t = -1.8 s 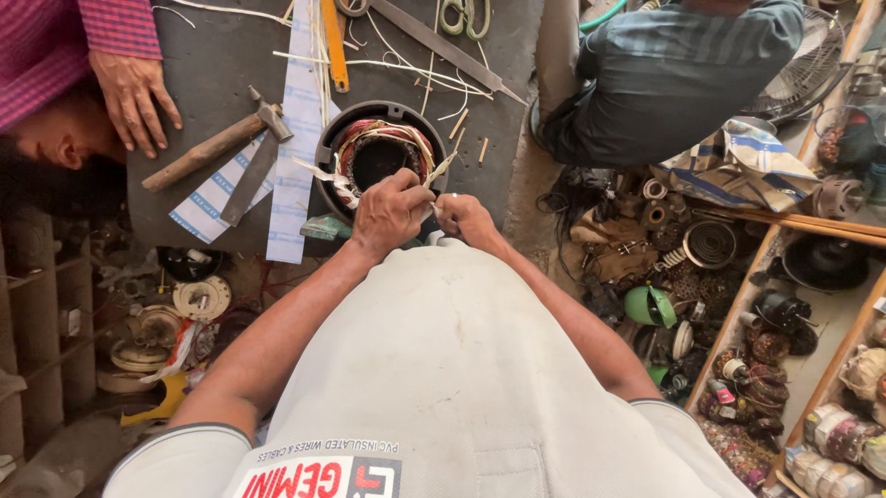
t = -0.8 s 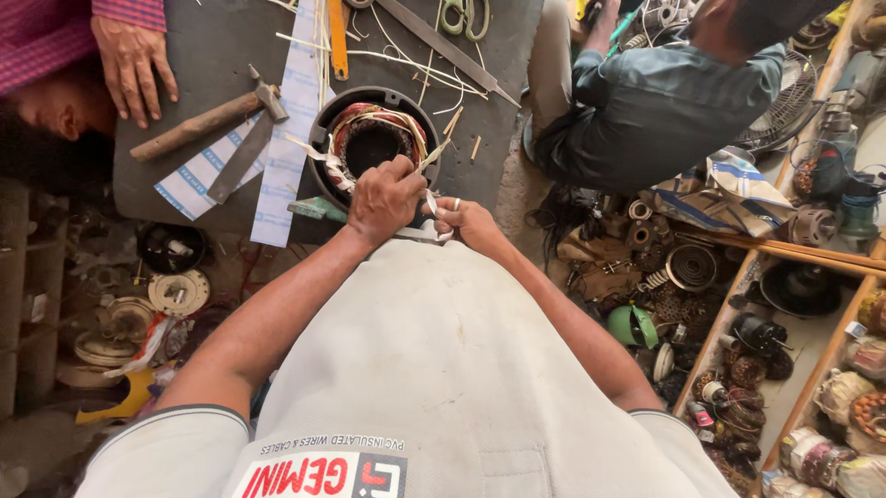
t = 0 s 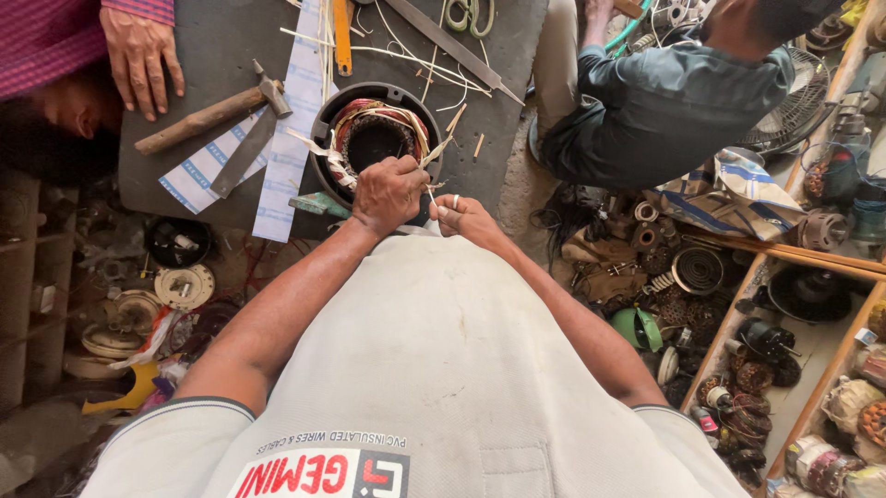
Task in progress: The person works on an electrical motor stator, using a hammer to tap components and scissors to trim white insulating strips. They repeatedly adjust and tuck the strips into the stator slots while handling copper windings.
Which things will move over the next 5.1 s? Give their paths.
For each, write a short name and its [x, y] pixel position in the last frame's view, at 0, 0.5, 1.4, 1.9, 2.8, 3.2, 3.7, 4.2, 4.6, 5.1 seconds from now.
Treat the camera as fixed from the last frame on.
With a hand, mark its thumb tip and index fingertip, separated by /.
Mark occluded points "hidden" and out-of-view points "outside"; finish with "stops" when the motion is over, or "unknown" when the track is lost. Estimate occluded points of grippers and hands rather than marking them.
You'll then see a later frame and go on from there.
green-handled scissors: [467, 7] [467, 7] [441, 1] [530, 155] [435, 201] [436, 200] [494, 204] [509, 175] [491, 197] [433, 202]
white binding tape strip: [432, 202] [430, 196] [415, 195] [420, 201] [408, 204] [401, 202] [384, 219] [408, 199] [401, 197] [397, 203]
left hand: [424, 185]/[422, 182] [420, 181]/[417, 182] [396, 197]/[394, 198] [388, 194]/[383, 197] [376, 206]/[372, 207] [377, 209]/[373, 208] [351, 258]/[323, 254] [400, 197]/[400, 197] [395, 200]/[391, 197] [391, 205]/[390, 208]
right hand: [436, 211]/[433, 216] [432, 206]/[430, 212] [441, 3]/outside [532, 204]/[522, 190] [432, 238]/[441, 232] [429, 234]/[441, 233] [509, 239]/[500, 220] [521, 209]/[513, 204] [499, 219]/[508, 226] [451, 229]/[449, 226]

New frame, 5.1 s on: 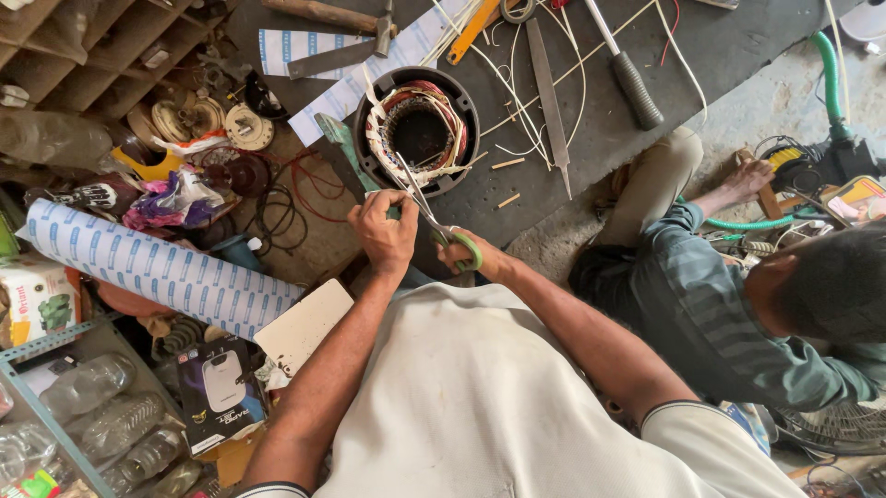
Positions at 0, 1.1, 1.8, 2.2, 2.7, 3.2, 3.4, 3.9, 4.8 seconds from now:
green-handled scissors: [432, 221] [548, 183] [563, 72] stops
white binding tape strip: [413, 199] [395, 201] [395, 201] [407, 193] [464, 260] [524, 238] [527, 230] [537, 228] [532, 204]
thin bent wire needle: hidden hidden hidden hidden hidden [522, 126] [520, 134] [539, 169] [541, 174]
left hand: [408, 198]/[406, 199] [281, 208]/[292, 220] [377, 254]/[377, 245] [383, 187]/[380, 178] [436, 333]/[447, 319] [542, 136]/[537, 138] [525, 131]/[517, 142] [540, 190]/[532, 193] [517, 187]/[512, 193]
right hand: [440, 256]/[444, 253] [513, 201]/[537, 201] [427, 276]/[408, 224] [445, 289]/[446, 270] [508, 338]/[500, 314] [627, 247]/[620, 244] [593, 214]/[594, 215] [545, 195]/[543, 196] [544, 166]/[542, 166]

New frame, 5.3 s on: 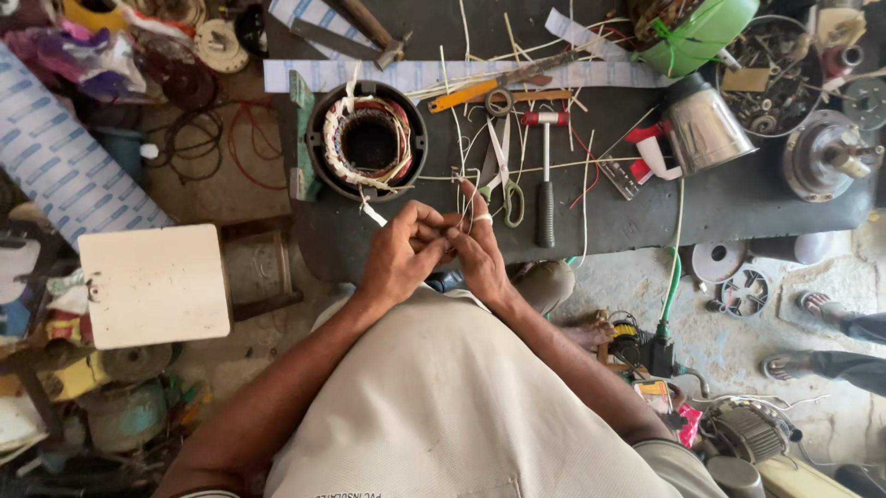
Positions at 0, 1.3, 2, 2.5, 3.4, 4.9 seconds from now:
white binding tape strip: [381, 221] [349, 247] [335, 259] [354, 296] [377, 256] [408, 222]
thin bent wire needle: [468, 210] [382, 281] [406, 337] [388, 327] [390, 241] [379, 165]
left hand: [444, 239]/[441, 225] [354, 311]/[353, 304] [386, 327]/[396, 320] [378, 316]/[386, 290] [357, 217]/[368, 209] [373, 243]/[380, 230]
right hand: [453, 231]/[466, 181] [417, 251]/[423, 228] [473, 321]/[474, 304] [430, 287]/[423, 287] [416, 254]/[417, 246] [399, 181]/[398, 183]

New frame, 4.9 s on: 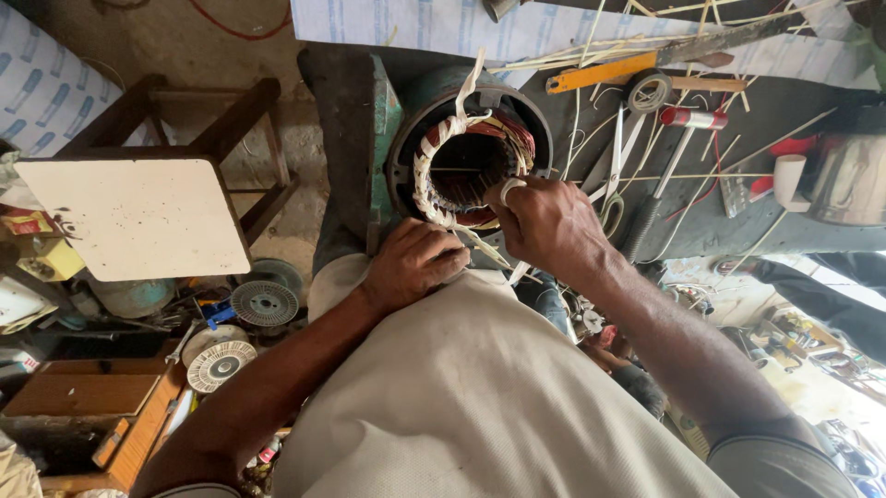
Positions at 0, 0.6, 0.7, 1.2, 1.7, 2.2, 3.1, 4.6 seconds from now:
white binding tape strip: [509, 268] [503, 215] [506, 214] [512, 185] [518, 187] [521, 196] [540, 159] [487, 205]
thin bent wire needle: [478, 177] hidden hidden hidden hidden [490, 144] [497, 139] hidden
left hand: [455, 269]/[465, 256] [440, 221]/[454, 220] [446, 210]/[459, 209] [460, 184]/[467, 185] [460, 186]/[467, 188] [465, 169]/[487, 169] [479, 177]/[480, 184] [498, 161]/[482, 141]
right hand: [502, 204]/[497, 201] [462, 140]/[458, 144] [467, 139]/[458, 136] [469, 152]/[479, 139] [475, 159]/[477, 143] [526, 147]/[507, 101] [485, 215]/[499, 202] [489, 234]/[491, 227]

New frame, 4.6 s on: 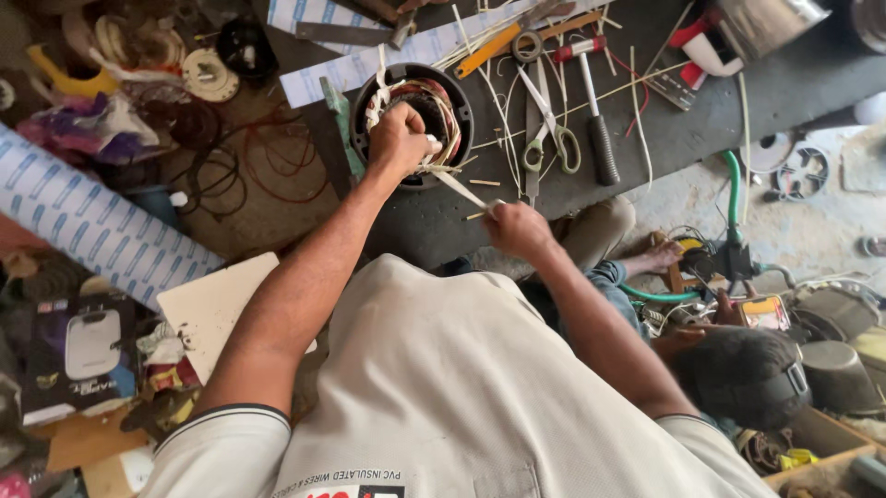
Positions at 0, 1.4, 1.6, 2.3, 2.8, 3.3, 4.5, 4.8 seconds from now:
white binding tape strip: [460, 190] [443, 197] [449, 192] [454, 199] [443, 200] [448, 197] stops
left hand: [442, 142]/[423, 131] [420, 177]/[417, 167] [418, 178]/[414, 162] [425, 188]/[408, 156] [420, 186]/[421, 178] [419, 195]/[416, 192] [436, 186]/[444, 196] [440, 187]/[444, 190]
right hand: [481, 222]/[482, 219] [470, 229]/[472, 221] [461, 197]/[462, 187] [478, 208]/[475, 215] [466, 216]/[467, 222] [469, 220]/[472, 217] [459, 236]/[455, 233] [463, 225]/[457, 220]

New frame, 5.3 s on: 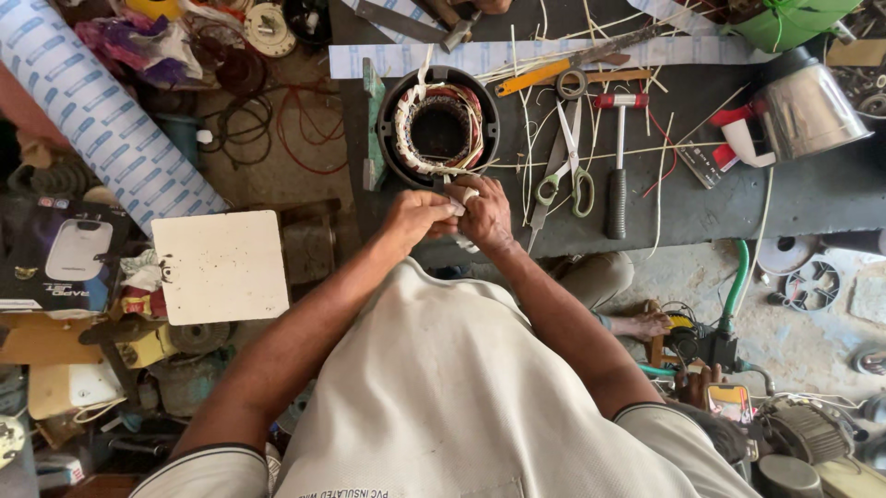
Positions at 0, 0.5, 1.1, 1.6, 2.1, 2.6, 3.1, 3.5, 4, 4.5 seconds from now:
white binding tape strip: [455, 208] [440, 227] [439, 222] [439, 219] [453, 203] [453, 185] [448, 180] [443, 202] [455, 187] [440, 189]
left hand: [448, 199]/[451, 199] [441, 176]/[448, 165] [438, 175]/[451, 174] [431, 196]/[440, 191] [429, 203]/[436, 197] [445, 190]/[442, 198] [437, 171]/[436, 168] [433, 176]/[445, 174] [438, 186]/[442, 183] [415, 192]/[415, 165]
right hand: [458, 201]/[447, 184] [462, 207]/[449, 189] [460, 211]/[448, 193] [467, 199]/[449, 187] [465, 174]/[456, 163] [457, 159]/[454, 147] [445, 146]/[452, 127] [465, 188]/[458, 177] [475, 168]/[474, 160] [466, 158]/[469, 121]

